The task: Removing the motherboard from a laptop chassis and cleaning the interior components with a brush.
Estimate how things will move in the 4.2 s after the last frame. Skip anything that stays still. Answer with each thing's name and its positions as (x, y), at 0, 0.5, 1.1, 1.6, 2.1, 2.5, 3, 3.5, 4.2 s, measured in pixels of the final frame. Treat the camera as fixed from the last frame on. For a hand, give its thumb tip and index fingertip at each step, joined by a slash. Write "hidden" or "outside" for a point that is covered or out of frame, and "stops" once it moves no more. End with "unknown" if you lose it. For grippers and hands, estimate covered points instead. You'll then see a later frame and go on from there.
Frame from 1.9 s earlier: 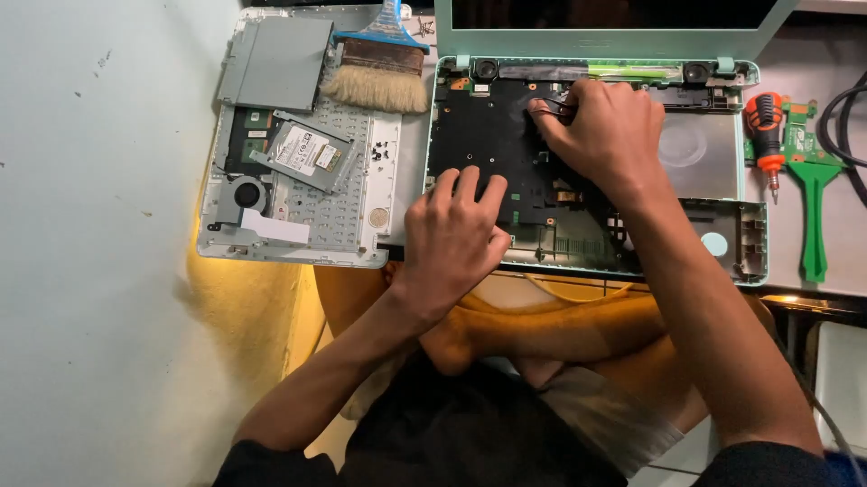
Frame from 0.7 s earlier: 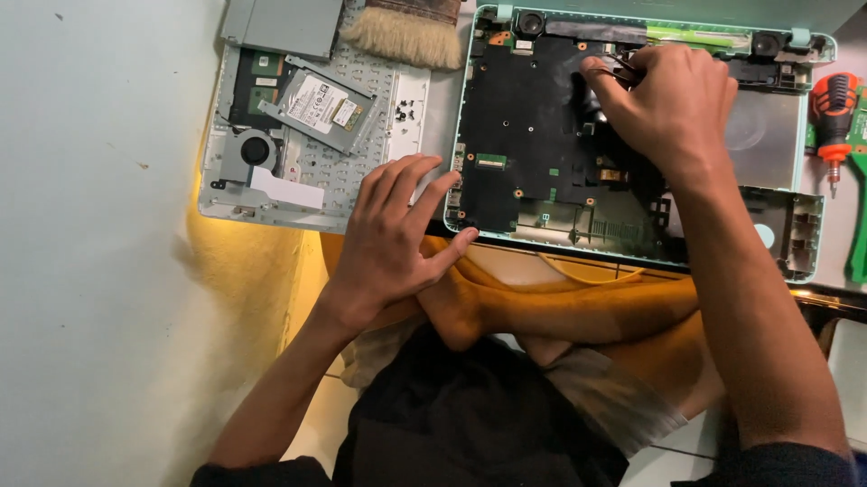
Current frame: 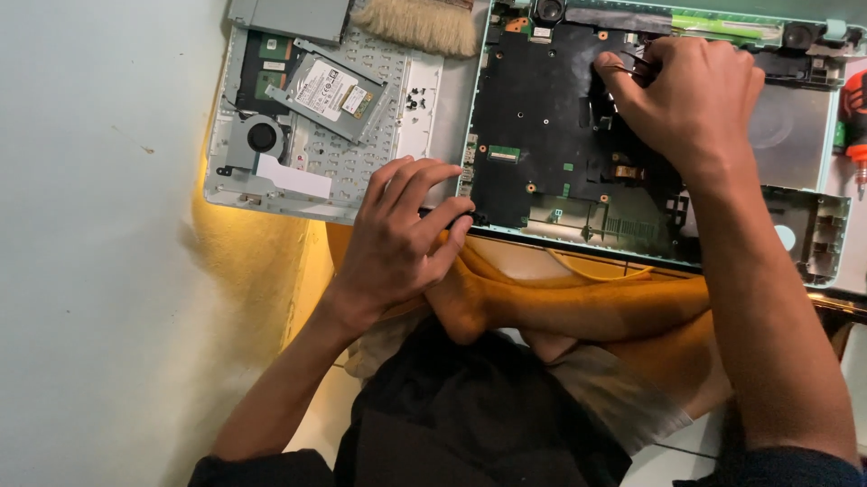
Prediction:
black tweezers: (634, 65) (637, 58) (633, 64) (640, 63) (644, 64) (776, 9) (781, 32) (776, 17) outside
black and green laptop battery: (671, 22) (671, 22) (671, 22) (671, 22) (671, 22) (671, 22) (671, 22) (674, 16) (693, 1)
left hand: (464, 213)/(465, 204) (459, 201)/(472, 178) (460, 197)/(462, 162) (486, 81)/(491, 52) (497, 57)/(497, 21) (505, 43)/(497, 14) (512, 52)/(499, 28) (516, 48)/(495, 18) (597, 234)/(642, 95)
right hand: (600, 55)/(651, 88) (606, 51)/(656, 88) (598, 56)/(651, 96) (597, 57)/(648, 93) (615, 58)/(655, 103) outside/(769, 13) (750, 35)/(758, 25) (791, 37)/(791, 8) outside

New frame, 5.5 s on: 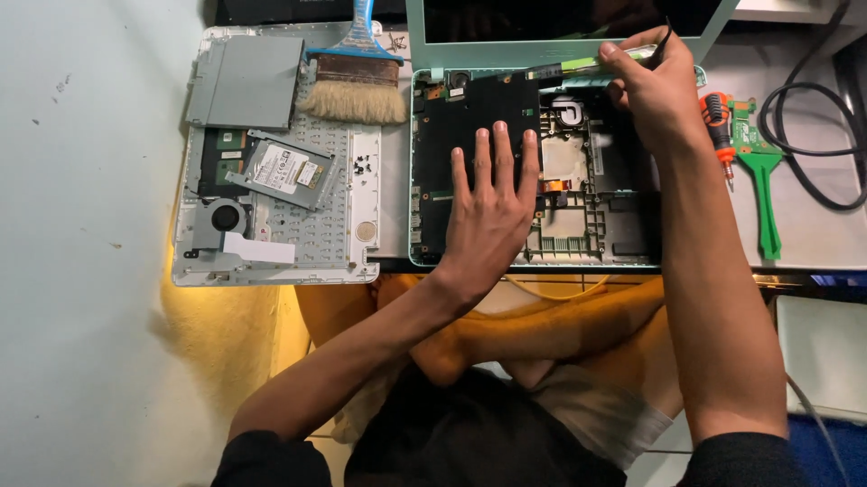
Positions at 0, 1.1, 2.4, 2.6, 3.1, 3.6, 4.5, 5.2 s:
black laptop motherboard: (474, 162) (474, 162) (477, 150) (478, 149) (474, 142) (477, 137) (488, 102) (477, 157)
black tweezers: (660, 47) (625, 75) (564, 92) (567, 93) (570, 88) (576, 83) (573, 112) (572, 87)
left hand: (532, 183)/(532, 134) (499, 204)/(525, 131) (505, 239)/(462, 160) (479, 261)/(438, 177) (418, 212)/(397, 160) (458, 233)/(403, 151) (427, 128)/(424, 103) (414, 252)/(431, 200)
right hand: (602, 45)/(625, 51) (593, 73)/(602, 63) (520, 107)/(531, 97) (525, 110)/(541, 99) (525, 106)/(530, 99) (528, 92)/(531, 71) (552, 56)/(541, 71) (536, 113)/(521, 78)

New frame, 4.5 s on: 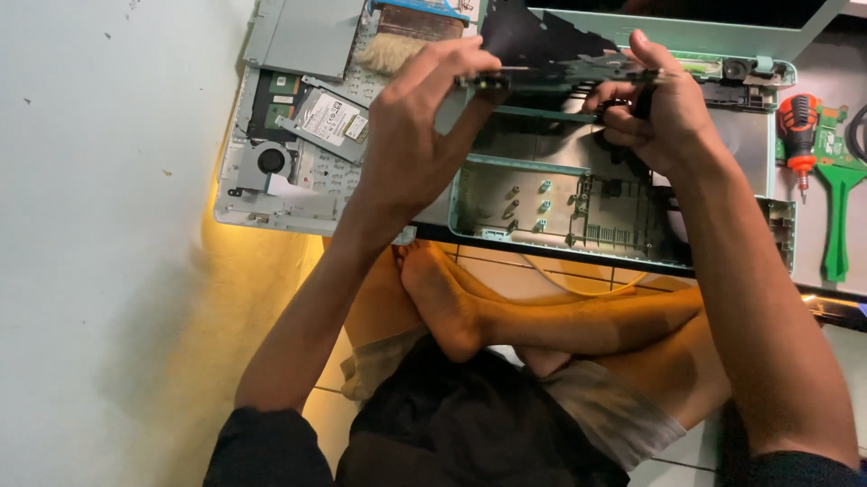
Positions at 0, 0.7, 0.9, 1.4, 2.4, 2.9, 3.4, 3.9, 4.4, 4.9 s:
black laptop motherboard: (558, 74) (533, 133) (534, 132) (533, 140) (528, 143) (528, 143) (528, 143) (528, 143) (536, 128) (541, 137)
black tweezers: (642, 99) (648, 71) (648, 71) (639, 83) (530, 62) (531, 61) (537, 44) (612, 95) (651, 76) (664, 80)
left hand: (497, 90)/(497, 65) (454, 223)/(481, 171) (457, 224)/(481, 170) (520, 137)/(513, 88) (525, 143)/(510, 84) (527, 146)/(513, 86) (526, 144)/(512, 84) (526, 141)/(512, 83) (499, 101)/(495, 88) (484, 124)/(472, 92)
right hand: (632, 34)/(615, 51) (603, 95)/(593, 55) (603, 96)/(594, 60) (590, 88)/(592, 62) (528, 67)/(535, 61) (526, 64)/(534, 55) (528, 49)/(530, 48) (574, 98)/(632, 135) (603, 78)/(606, 104) (620, 84)/(625, 103)

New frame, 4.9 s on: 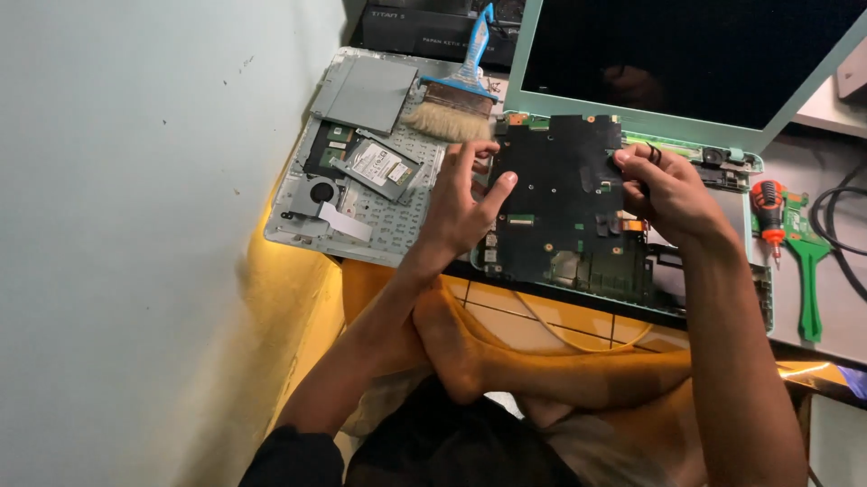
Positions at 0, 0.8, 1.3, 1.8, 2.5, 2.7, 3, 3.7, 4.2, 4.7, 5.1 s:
black laptop motherboard: (555, 192) (370, 139) (362, 114) (364, 110) (362, 118) stops
black tweezers: (654, 157) (576, 197) (575, 201) (576, 201) (707, 150) (707, 151) (719, 151) (783, 243) (832, 270) (827, 244) (827, 244)
left hand: (511, 177)/(501, 153) (341, 125)/(310, 112) (337, 92)/(322, 91) (352, 112)/(317, 87) (579, 282)/(587, 214) (584, 264)/(577, 206) (624, 265)/(600, 204) (581, 251)/(583, 215) (580, 254)/(585, 218) (577, 253)/(580, 218) (572, 246)/(568, 211)
right hand: (620, 157)/(624, 172) (556, 195)/(574, 212) (556, 199)/(570, 206) (553, 199)/(573, 205) (684, 149)/(698, 138) (681, 149)/(691, 140) (700, 141)/(698, 158) (769, 254)/(765, 231) (807, 272)/(815, 261) (794, 279)/(808, 256) (613, 471)/(573, 465)

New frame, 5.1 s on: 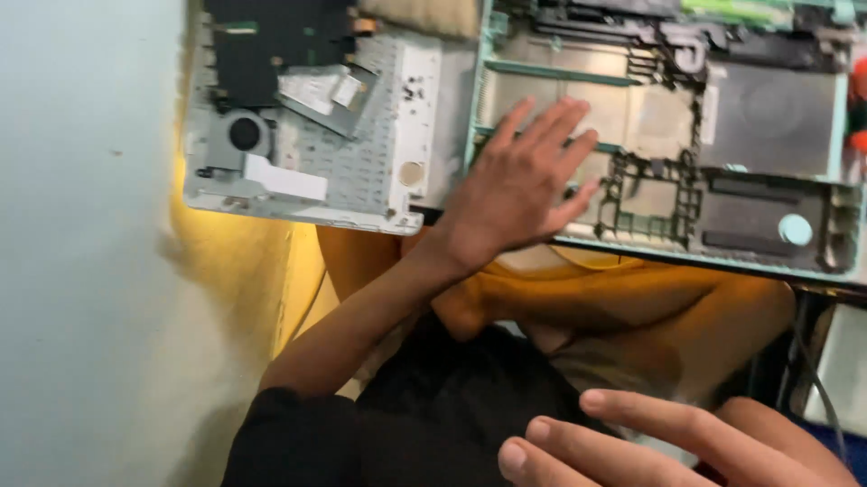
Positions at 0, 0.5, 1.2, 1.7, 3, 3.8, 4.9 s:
black and green laptop battery: (684, 7) (684, 7) (658, 19) (672, 3) outside hidden outside
left hand: (590, 186)/(586, 135) (586, 198)/(580, 149) (582, 194)/(580, 143) (581, 192)/(581, 143) (587, 197)/(595, 148) (582, 202)/(582, 150) (571, 192)/(561, 148)
right hand: (643, 486)/(594, 472) (721, 215)/(724, 158) (744, 33)/(747, 25) outside outside (750, 225)/(773, 187) unknown

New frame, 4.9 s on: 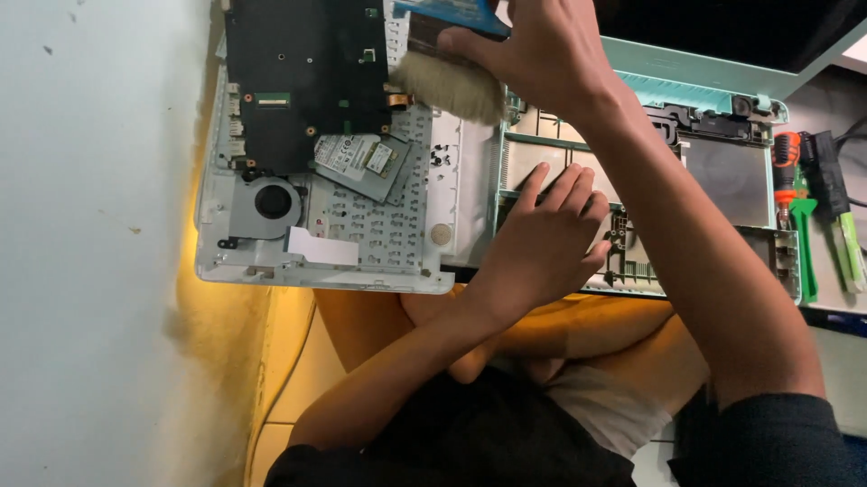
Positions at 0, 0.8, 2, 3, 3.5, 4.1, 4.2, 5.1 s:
blue-handled paint brush: hidden (765, 121) (685, 55) (670, 55) (694, 41) (762, 58) (740, 50) (746, 42)
left hand: (603, 241)/(592, 202) (621, 247)/(605, 190) (597, 160)/(583, 96) (601, 147)/(587, 90) (596, 151)/(580, 101) (597, 152)/(575, 96) (614, 145)/(575, 99) (593, 153)/(576, 98)

